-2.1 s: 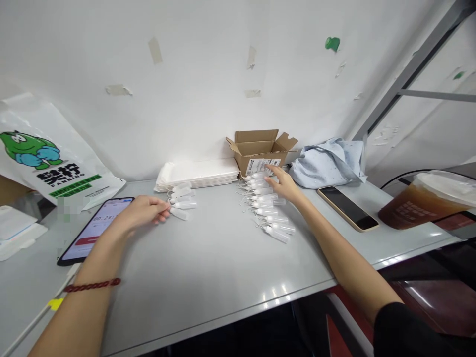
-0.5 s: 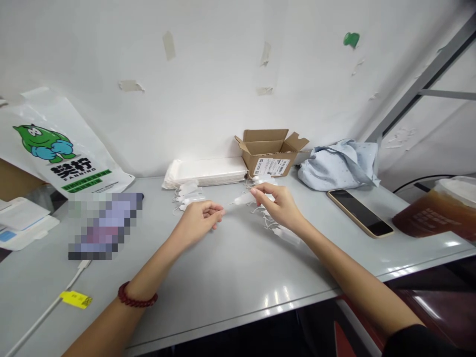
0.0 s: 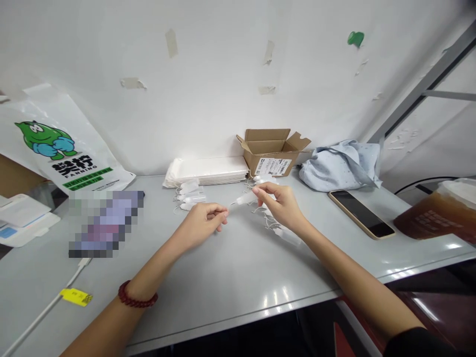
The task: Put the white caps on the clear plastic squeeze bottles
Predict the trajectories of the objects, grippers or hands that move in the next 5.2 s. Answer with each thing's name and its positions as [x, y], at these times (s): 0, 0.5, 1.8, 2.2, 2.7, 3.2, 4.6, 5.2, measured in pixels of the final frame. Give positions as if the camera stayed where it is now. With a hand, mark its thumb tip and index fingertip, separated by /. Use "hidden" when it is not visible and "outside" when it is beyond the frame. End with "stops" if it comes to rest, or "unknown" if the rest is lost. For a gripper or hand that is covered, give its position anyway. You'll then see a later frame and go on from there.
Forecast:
clear squeeze bottle with white cap: [246, 198] [244, 198] [241, 206] [239, 207] [242, 207] [195, 191] hidden hidden
clear squeeze bottle with white cap: hidden hidden hidden hidden hidden [264, 177] [262, 178] [243, 193]
left hand: [229, 213]/[229, 218] [231, 208]/[229, 219] [233, 212]/[228, 226] [230, 210]/[225, 225] [233, 213]/[231, 225] [183, 190]/[183, 197] [214, 202]/[215, 198] [221, 198]/[226, 205]
right hand: [253, 187]/[254, 199] [253, 188]/[254, 201] [245, 197]/[247, 206] [245, 198]/[248, 210] [248, 196]/[246, 205] [271, 181]/[268, 175] [269, 175]/[268, 175] [255, 189]/[251, 189]

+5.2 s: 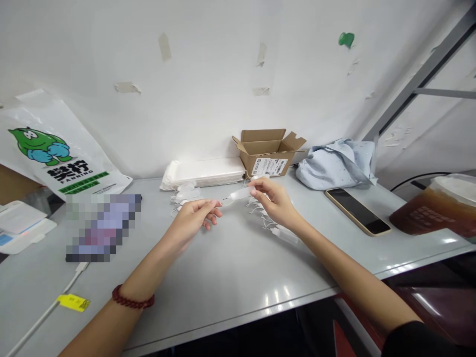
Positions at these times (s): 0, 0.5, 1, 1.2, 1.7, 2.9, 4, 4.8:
clear squeeze bottle with white cap: [240, 194] [239, 196] [238, 198] [237, 197] [239, 197] [234, 206] [195, 206] [194, 206]
left hand: [219, 200]/[223, 206] [223, 206]/[224, 214] [223, 205]/[223, 213] [222, 205]/[223, 214] [222, 205]/[223, 214] [226, 213]/[224, 223] [182, 204]/[181, 206] [194, 197]/[192, 193]
right hand: [252, 190]/[248, 190] [249, 192]/[246, 192] [248, 193]/[246, 195] [248, 193]/[246, 194] [249, 193]/[246, 193] [244, 200]/[243, 203] [269, 182]/[267, 178] [272, 180]/[269, 178]

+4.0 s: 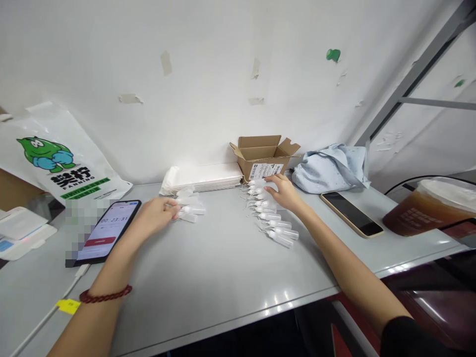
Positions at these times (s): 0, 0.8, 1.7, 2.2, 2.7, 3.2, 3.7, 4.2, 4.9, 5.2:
clear squeeze bottle with white cap: [258, 182] [259, 182] [238, 207] [238, 209] [238, 209] [238, 209] [237, 211] [234, 217] [239, 211] [237, 215]
left hand: [181, 209]/[180, 211] [192, 202]/[191, 198] [229, 219]/[226, 229] [227, 219]/[226, 229] [228, 218]/[229, 227] [228, 218]/[229, 226] [228, 219]/[228, 229] [227, 225]/[226, 238] [230, 222]/[230, 224] [228, 226]/[227, 237]
right hand: [266, 186]/[264, 182] [269, 184]/[266, 183] [243, 200]/[243, 199] [242, 201]/[244, 202] [242, 202]/[244, 202] [243, 202]/[244, 203] [240, 204]/[244, 205] [237, 212]/[241, 213] [240, 204]/[244, 206] [238, 208]/[241, 209]

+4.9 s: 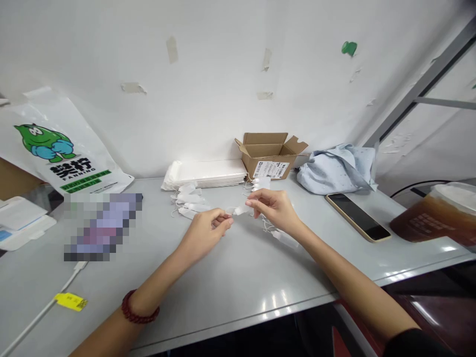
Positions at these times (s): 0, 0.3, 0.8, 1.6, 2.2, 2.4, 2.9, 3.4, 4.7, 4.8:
clear squeeze bottle with white cap: [242, 209] [241, 213] [239, 216] [242, 211] [241, 216] [227, 199] [191, 201] [191, 205] hidden hidden
clear squeeze bottle with white cap: hidden hidden hidden hidden hidden hidden [262, 182] [263, 181] [242, 200] [243, 200]
left hand: [233, 220]/[233, 222] [231, 224]/[229, 236] [231, 226]/[229, 237] [230, 220]/[232, 228] [232, 222]/[232, 232] [215, 206]/[212, 213] [183, 200]/[178, 209] [173, 195]/[170, 202] [230, 216]/[227, 222] [230, 213]/[227, 221]
right hand: [245, 202]/[248, 205] [242, 206]/[245, 208] [241, 209]/[244, 210] [245, 203]/[247, 204] [242, 208]/[244, 211] [254, 192]/[255, 196] [266, 187]/[265, 176] [265, 187]/[262, 185] [249, 196]/[249, 193] [250, 196]/[250, 192]

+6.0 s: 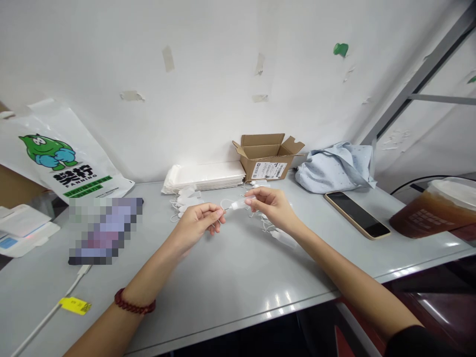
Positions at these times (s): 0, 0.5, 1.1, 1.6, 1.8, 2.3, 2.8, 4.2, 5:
clear squeeze bottle with white cap: [239, 204] [237, 210] [235, 216] [239, 212] [240, 212] [241, 209] [229, 203] [190, 203] hidden
clear squeeze bottle with white cap: hidden hidden hidden hidden hidden hidden hidden [266, 191] [245, 196]
left hand: [226, 211]/[225, 218] [227, 216]/[224, 224] [229, 221]/[226, 229] [231, 219]/[228, 228] [231, 219]/[227, 228] [228, 215]/[227, 225] [216, 206]/[215, 213] [175, 197]/[175, 201] [222, 209]/[224, 212]
right hand: [246, 200]/[245, 198] [242, 206]/[242, 206] [240, 212]/[240, 215] [245, 206]/[244, 209] [245, 205]/[245, 208] [246, 204]/[247, 205] [247, 200]/[247, 203] [279, 191]/[266, 188] [253, 190]/[251, 188]

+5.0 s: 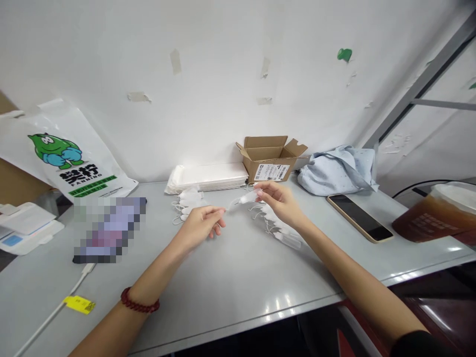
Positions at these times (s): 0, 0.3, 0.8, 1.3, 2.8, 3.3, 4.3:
clear squeeze bottle with white cap: [248, 197] [248, 199] [244, 203] [244, 205] [245, 208] [245, 211] [240, 215]
left hand: [226, 210]/[227, 213] [231, 216]/[229, 223] [233, 217]/[233, 223] [234, 218]/[235, 224] [235, 221]/[236, 229] [235, 223]/[234, 235] [229, 225]/[226, 240]
right hand: [257, 192]/[255, 190] [256, 193]/[253, 191] [254, 197]/[250, 195] [252, 199]/[249, 197] [253, 200]/[248, 202] [253, 203]/[248, 206] [247, 208]/[243, 213]

